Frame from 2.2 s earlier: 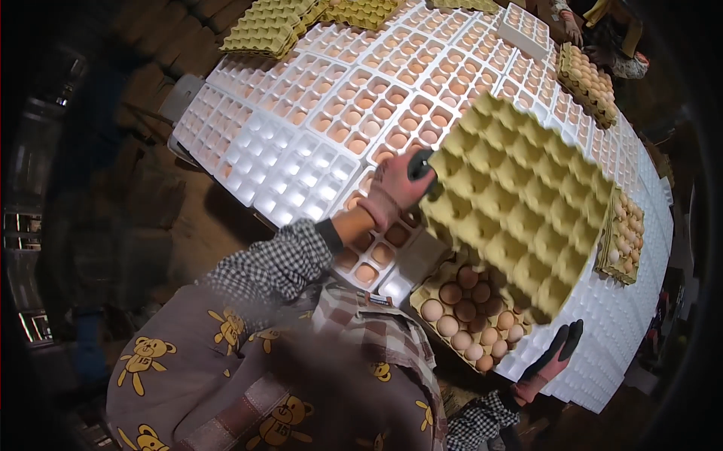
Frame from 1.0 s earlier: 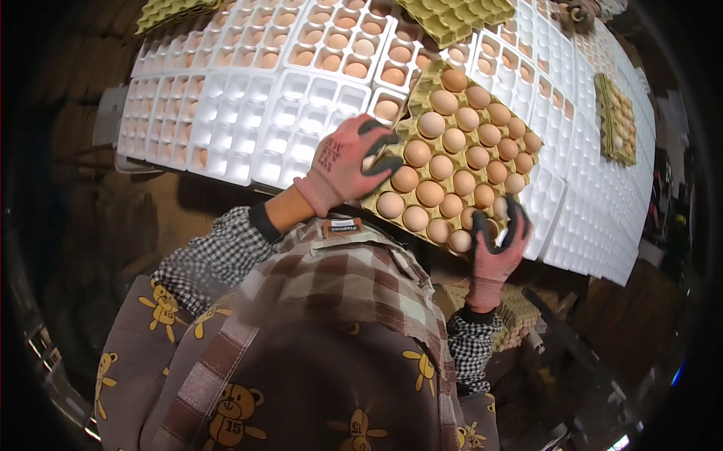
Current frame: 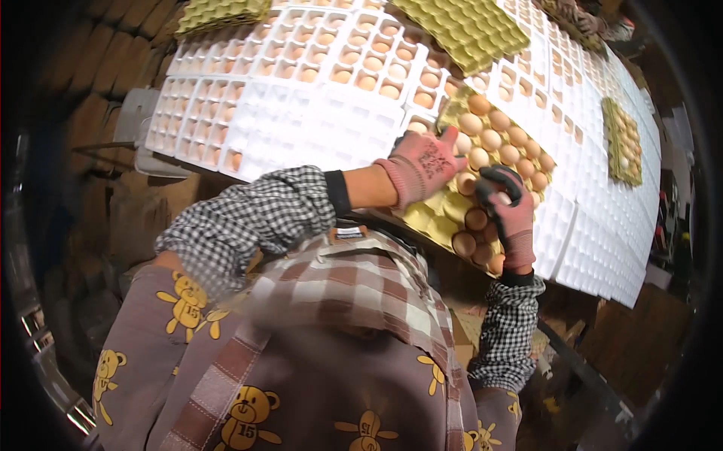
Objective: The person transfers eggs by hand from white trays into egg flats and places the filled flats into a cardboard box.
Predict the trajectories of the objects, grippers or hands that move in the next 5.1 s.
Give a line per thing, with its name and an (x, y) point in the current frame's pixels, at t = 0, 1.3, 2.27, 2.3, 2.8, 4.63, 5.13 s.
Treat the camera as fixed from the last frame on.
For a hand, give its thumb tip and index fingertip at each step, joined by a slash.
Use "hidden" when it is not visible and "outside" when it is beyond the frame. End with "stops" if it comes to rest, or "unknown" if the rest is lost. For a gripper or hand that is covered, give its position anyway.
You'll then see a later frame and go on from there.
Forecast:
handful of eggs: (455, 149) (354, 108) hidden hidden hidden hidden hidden
handful of eggs: (497, 197) (508, 205) (402, 185) (381, 184) (350, 185) (352, 191) hidden
handful of eggs: hidden (460, 144) (365, 122) (355, 128) (316, 154) (319, 159) hidden
handful of eggs: hidden hidden hidden hidden hidden (543, 232) (332, 180)
handful of eggs: hidden hidden hidden hidden hidden (491, 188) (244, 169)
left hand: (435, 180)/(456, 162) (454, 153)/(467, 130) (377, 131)/(381, 103) (352, 142)/(355, 113) (314, 173)/(320, 152) (479, 208)/(479, 185) (259, 176)/(254, 158)
right hand: (479, 196)/(490, 169) (504, 193)/(516, 175) (412, 195)/(422, 163) (381, 206)/(391, 172) (345, 187)/(365, 162) (560, 241)/(537, 208) (308, 189)/(308, 158)

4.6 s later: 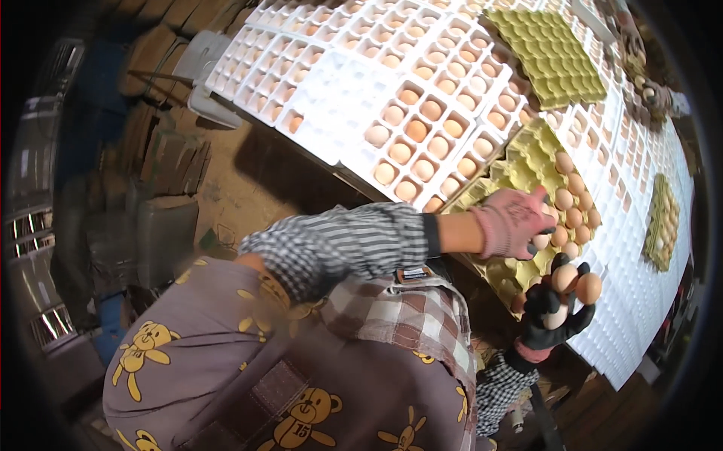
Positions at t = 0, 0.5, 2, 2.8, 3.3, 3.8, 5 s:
handful of eggs: (571, 291) (388, 171) (381, 137) (381, 137) hidden hidden hidden
handful of eggs: (543, 229) (311, 129) hidden (329, 121) hidden hidden hidden
handful of eggs: hidden hidden (565, 258) (532, 226) (390, 101) (376, 91) (447, 127)
handful of eggs: hidden hidden (587, 199) (509, 101) (317, 68) (310, 75) (415, 111)
left hand: (523, 245)/(531, 222) (321, 142)/(322, 123) (552, 209)/(569, 192) (503, 127)/(502, 102) (334, 105)/(338, 79) (327, 105)/(328, 95) (474, 176)/(469, 162)
right hand: (588, 303)/(578, 263) (366, 170)/(376, 140) (591, 255)/(588, 240) (549, 215)/(533, 190) (365, 90)/(376, 69) (339, 122)/(359, 86) (557, 270)/(554, 261)

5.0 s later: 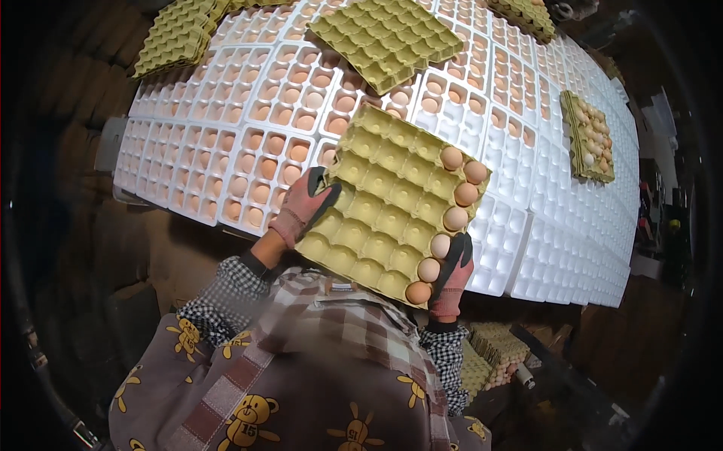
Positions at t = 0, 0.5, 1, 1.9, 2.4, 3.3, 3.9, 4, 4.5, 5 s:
green pulp egg flat: (384, 39) (384, 39) (384, 39) (384, 39) (384, 39) (384, 39) (384, 39) (384, 39) (395, 42) outside
green pulp egg flat: (393, 205) (299, 173) (294, 166) (294, 166) (294, 166) (294, 166) (282, 142) (281, 86) (392, 37) outside
handful of eggs: (424, 281) (424, 281) (394, 206) (455, 133) (468, 121) (464, 110) hidden hidden hidden hidden
handful of eggs: (458, 214) (458, 214) (339, 193) (345, 114) (436, 108) (434, 104) hidden hidden hidden hidden
brown egg: (452, 158) (452, 158) (452, 158) (452, 158) (452, 158) (408, 137) (445, 160) hidden hidden hidden
left hand: (329, 185)/(323, 173) (230, 174)/(226, 161) (326, 218)/(328, 184) (329, 149)/(340, 119) (444, 123)/(444, 104) (372, 166)/(371, 117) (265, 237)/(264, 202) (249, 186)/(249, 151) (333, 70)/(357, 61) (191, 38)/(198, 23)
right hand: (453, 236)/(452, 227) (349, 212)/(371, 180) (374, 205)/(374, 186) (442, 142)/(464, 123) (457, 130)/(465, 116) (410, 143)/(414, 126) (437, 168)/(447, 144) (431, 170)/(444, 144) (419, 182)/(438, 158) (427, 179)/(442, 159)

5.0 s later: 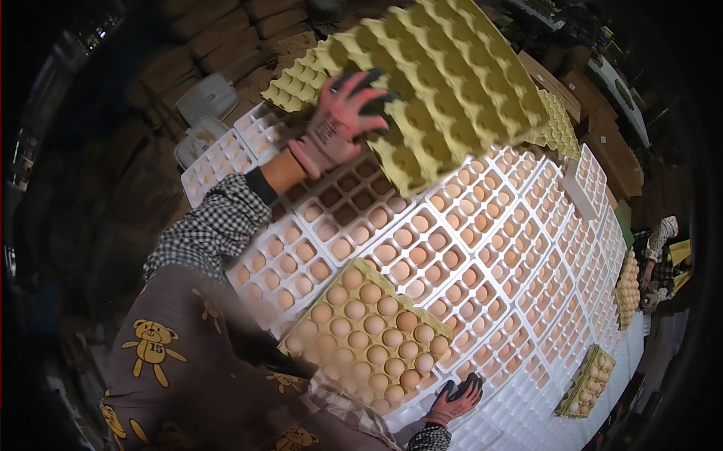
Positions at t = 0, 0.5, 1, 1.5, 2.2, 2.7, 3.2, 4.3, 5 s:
green pulp egg flat: (435, 96) (338, 86) (342, 88) hidden hidden hidden hidden hidden hidden
green pulp egg flat: (435, 88) (338, 80) (343, 82) (339, 88) stops
green pulp egg flat: (367, 336) (367, 336) (367, 336) (369, 332) (456, 318) (466, 325) stops
handful of eggs: hidden hidden hidden hidden (468, 365) (478, 354) (493, 340) (506, 395) hidden
handful of eggs: hidden hidden hidden hidden (456, 352) (470, 336) (478, 322) (511, 382) hidden
handful of eggs: hidden hidden hidden hidden hidden hidden hidden (498, 320) (521, 342)
left hand: (360, 139)/(379, 131) (290, 113)/(307, 99) (296, 120)/(308, 106) (309, 275)/(309, 267) (429, 320)/(435, 298) (457, 354)/(473, 337) (465, 334)/(483, 317) (499, 397)/(512, 386) (490, 291)/(502, 273)
right hand: (452, 385)/(473, 377) (456, 386)/(479, 378) (452, 390)/(475, 382) (403, 380)/(423, 373) (466, 377)/(486, 357) (470, 365)/(485, 353) (482, 356)/(498, 340) (481, 405)/(502, 395) (522, 325)/(529, 314)

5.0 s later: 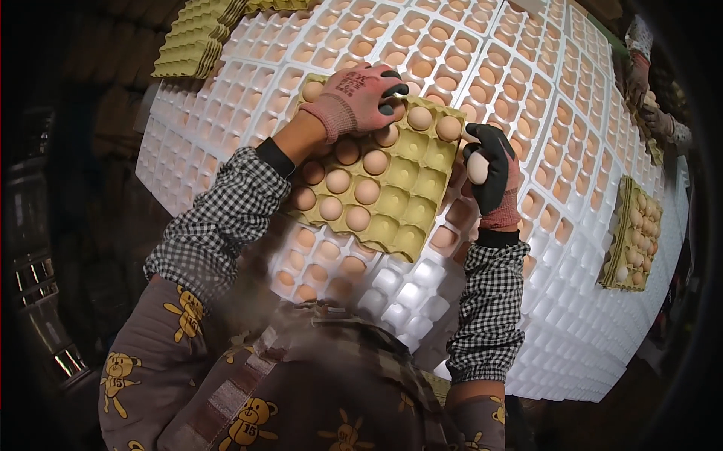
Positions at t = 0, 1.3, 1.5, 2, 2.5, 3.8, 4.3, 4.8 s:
handful of eggs: (477, 167) (534, 269) (533, 270) (533, 270) hidden hidden hidden hidden
handful of eggs: (392, 109) (495, 253) (533, 240) (586, 208) hidden hidden hidden hidden
handful of eggs: hidden hidden hidden hidden hidden (391, 152) (470, 278) (430, 290)
handful of eggs: hidden hidden hidden hidden hidden (354, 133) (406, 296) (387, 272)
left hand: (391, 111)/(397, 85) (484, 265)/(500, 236) (522, 254)/(535, 226) (583, 219)/(599, 201) (486, 318)/(505, 298) (343, 164)/(356, 139) (393, 294)/(401, 266) (377, 285)/(389, 265)
right hand: (468, 142)/(472, 124) (514, 278)/(534, 266) (515, 281)/(535, 277) (511, 284)/(532, 277) (523, 287)/(541, 274) (391, 155)/(392, 141) (461, 272)/(482, 259) (427, 298)/(448, 284)

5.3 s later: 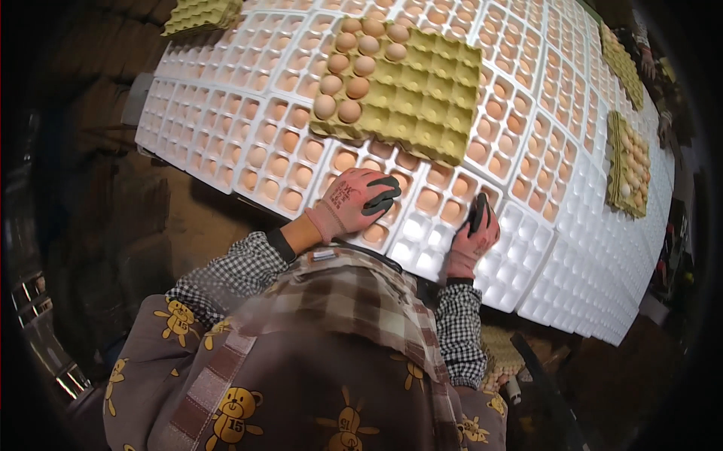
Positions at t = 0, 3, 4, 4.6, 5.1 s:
handful of eggs: hidden (379, 54) (408, 17) (433, 112) (526, 233)
handful of eggs: hidden (351, 38) (319, 18) (349, 45) (508, 221)
left hand: (379, 202)/(389, 181) (339, 112)/(339, 89) (328, 35)/(326, 13) (338, 52)/(337, 41) (491, 235)/(505, 216)
right hand: (473, 223)/(488, 205) (471, 239)/(478, 219) (409, 34)/(406, 18) (434, 113)/(433, 105) (509, 243)/(528, 226)

